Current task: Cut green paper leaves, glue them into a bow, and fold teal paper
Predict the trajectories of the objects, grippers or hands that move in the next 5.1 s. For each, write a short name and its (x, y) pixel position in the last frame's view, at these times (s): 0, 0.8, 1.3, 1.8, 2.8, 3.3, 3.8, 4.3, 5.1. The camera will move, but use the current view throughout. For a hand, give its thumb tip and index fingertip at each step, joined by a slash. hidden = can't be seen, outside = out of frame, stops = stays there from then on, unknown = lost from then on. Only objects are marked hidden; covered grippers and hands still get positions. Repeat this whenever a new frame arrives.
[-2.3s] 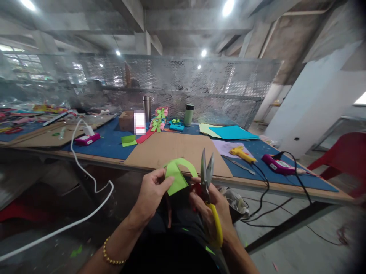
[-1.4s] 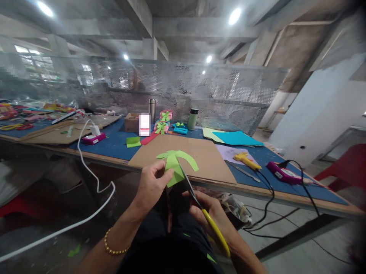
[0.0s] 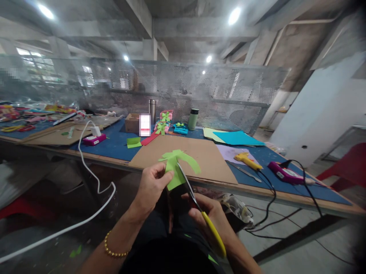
green paper bow cutout: (175, 166) (176, 167) (178, 168) (177, 168) (172, 167) (188, 178) (199, 193) (187, 183) (184, 192)
yellow and red handled scissors: (198, 205) (198, 205) (199, 206) (199, 207) (202, 212) (204, 203) (214, 202) (223, 201) (210, 200)
left hand: (177, 172)/(176, 176) (180, 174)/(177, 178) (181, 175)/(183, 174) (182, 176)/(185, 173) (176, 172)/(178, 166) (193, 198)/(191, 200) (196, 200)/(197, 188) (197, 203)/(201, 197) (187, 198)/(181, 199)
right hand: (187, 210)/(181, 201) (187, 210)/(181, 201) (188, 209)/(182, 204) (187, 210)/(182, 204) (193, 218)/(190, 211) (196, 197)/(190, 199) unknown

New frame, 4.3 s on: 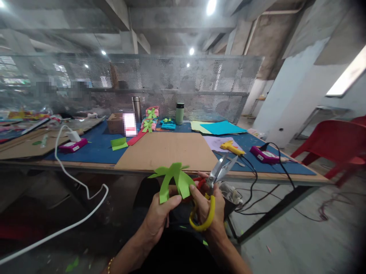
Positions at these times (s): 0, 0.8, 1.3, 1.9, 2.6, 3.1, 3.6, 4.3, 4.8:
green paper bow cutout: (174, 177) (172, 186) (174, 187) (173, 187) (152, 160) (157, 166) stops
yellow and red handled scissors: (209, 189) (198, 190) (207, 176) (197, 182) (189, 213) (183, 208) stops
left hand: (184, 195)/(188, 188) (176, 191)/(170, 194) (171, 205)/(163, 207) (170, 207)/(162, 207) (157, 175)/(151, 183) (163, 178)/(161, 182) (164, 179)/(162, 185) stops
right hand: (190, 184)/(198, 175) (179, 190)/(187, 178) (193, 171)/(196, 165) (179, 182)/(183, 178) (181, 220)/(176, 211) (173, 210)/(170, 205) (172, 207)/(168, 206) (173, 207)/(169, 210) (173, 208)/(173, 213)

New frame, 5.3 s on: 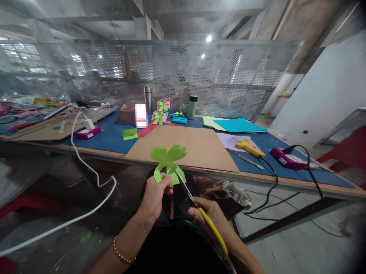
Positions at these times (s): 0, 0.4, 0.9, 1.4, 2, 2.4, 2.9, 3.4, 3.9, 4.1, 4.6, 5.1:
green paper bow cutout: (169, 161) (169, 162) (170, 164) (174, 166) (177, 169) (178, 169) (177, 173) (177, 178) (178, 176) (187, 186) (191, 188) (184, 190)
yellow and red handled scissors: (196, 205) (198, 204) (201, 204) (204, 206) (206, 207) (207, 207) (209, 209) (209, 210) (218, 192) (223, 183) (220, 174) (209, 172)
left hand: (175, 176)/(170, 184) (176, 179)/(173, 183) (176, 180)/(173, 184) (177, 185)/(174, 189) (176, 187)/(173, 190) (177, 188)/(173, 190) (177, 188)/(173, 190) (176, 184)/(170, 189) (178, 184)/(172, 189) (186, 198)/(178, 202) (193, 212)/(186, 218) (165, 179)/(168, 181)
right hand: (186, 208)/(186, 214) (189, 208)/(186, 209) (192, 209)/(194, 217) (198, 212)/(196, 218) (200, 213)/(192, 216) (200, 214)/(199, 222) (201, 214)/(199, 221) (205, 218)/(204, 225) (197, 199)/(207, 179) (201, 183)/(210, 170) (201, 175)/(202, 163) (192, 176)/(190, 162)

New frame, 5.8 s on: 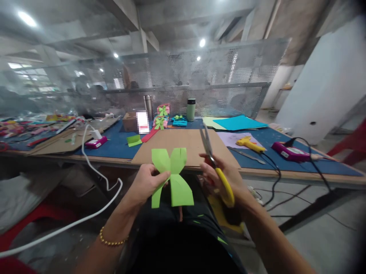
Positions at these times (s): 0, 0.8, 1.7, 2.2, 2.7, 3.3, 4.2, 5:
green paper bow cutout: (171, 175) (164, 164) (156, 156) (163, 164) (166, 166) (161, 160) (164, 159) (166, 161)
yellow and red handled scissors: (214, 165) (197, 209) (197, 212) (195, 208) (195, 206) (196, 209) (194, 207) (195, 206)
left hand: (173, 173)/(171, 178) (164, 164)/(164, 171) (156, 158)/(156, 166) (163, 163)/(162, 173) (166, 164)/(165, 175) (161, 161)/(161, 166) (164, 161)/(165, 169) (166, 163)/(167, 171)
right hand: (199, 168)/(198, 160) (187, 212)/(183, 214) (185, 215)/(184, 214) (184, 211)/(181, 207) (183, 208)/(180, 205) (184, 212)/(182, 208) (183, 211)/(180, 204) (184, 208)/(180, 204)

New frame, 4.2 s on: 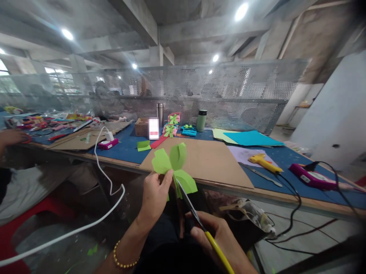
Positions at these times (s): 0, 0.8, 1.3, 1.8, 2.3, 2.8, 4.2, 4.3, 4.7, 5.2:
green paper bow cutout: (173, 169) (174, 171) (175, 172) (175, 173) (175, 172) (168, 170) (174, 172) (178, 173) (183, 181) (184, 182)
yellow and red handled scissors: (201, 225) (202, 224) (202, 224) (202, 225) (203, 225) (225, 223) hidden hidden (213, 183) (218, 187)
left hand: (173, 170)/(173, 179) (175, 173)/(174, 182) (175, 173)/(176, 182) (175, 173)/(175, 184) (175, 173)/(175, 183) (169, 171)/(171, 180) (175, 171)/(176, 186) (179, 173)/(180, 189) (183, 180)/(183, 195) (186, 181)/(185, 195)
right hand: (189, 228)/(185, 219) (191, 225)/(185, 219) (190, 226)/(185, 217) (190, 226)/(185, 218) (191, 227)/(185, 218) (206, 217)/(207, 209) unknown

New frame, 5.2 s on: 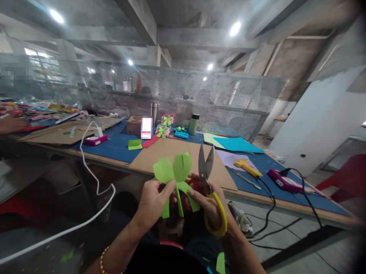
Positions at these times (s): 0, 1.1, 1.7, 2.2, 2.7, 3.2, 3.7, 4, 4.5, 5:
green paper bow cutout: (176, 182) (174, 182) (178, 187) (180, 192) (179, 194) (153, 166) (148, 166) (152, 169) stops
yellow and red handled scissors: (208, 188) (207, 193) (201, 191) (204, 190) (202, 186) (214, 192) (180, 213) stops
left hand: (177, 182)/(176, 195) (175, 183)/(175, 191) (178, 187)/(177, 194) (184, 194)/(184, 181) (184, 197)/(185, 189) (159, 169)/(156, 166) (154, 167)/(151, 161) (160, 171)/(156, 166) stops
right hand: (190, 191)/(188, 177) (192, 190)/(190, 182) (183, 193)/(185, 188) (188, 198)/(189, 192) (190, 198)/(191, 196) (200, 185)/(194, 180) (169, 210)/(164, 215) stops

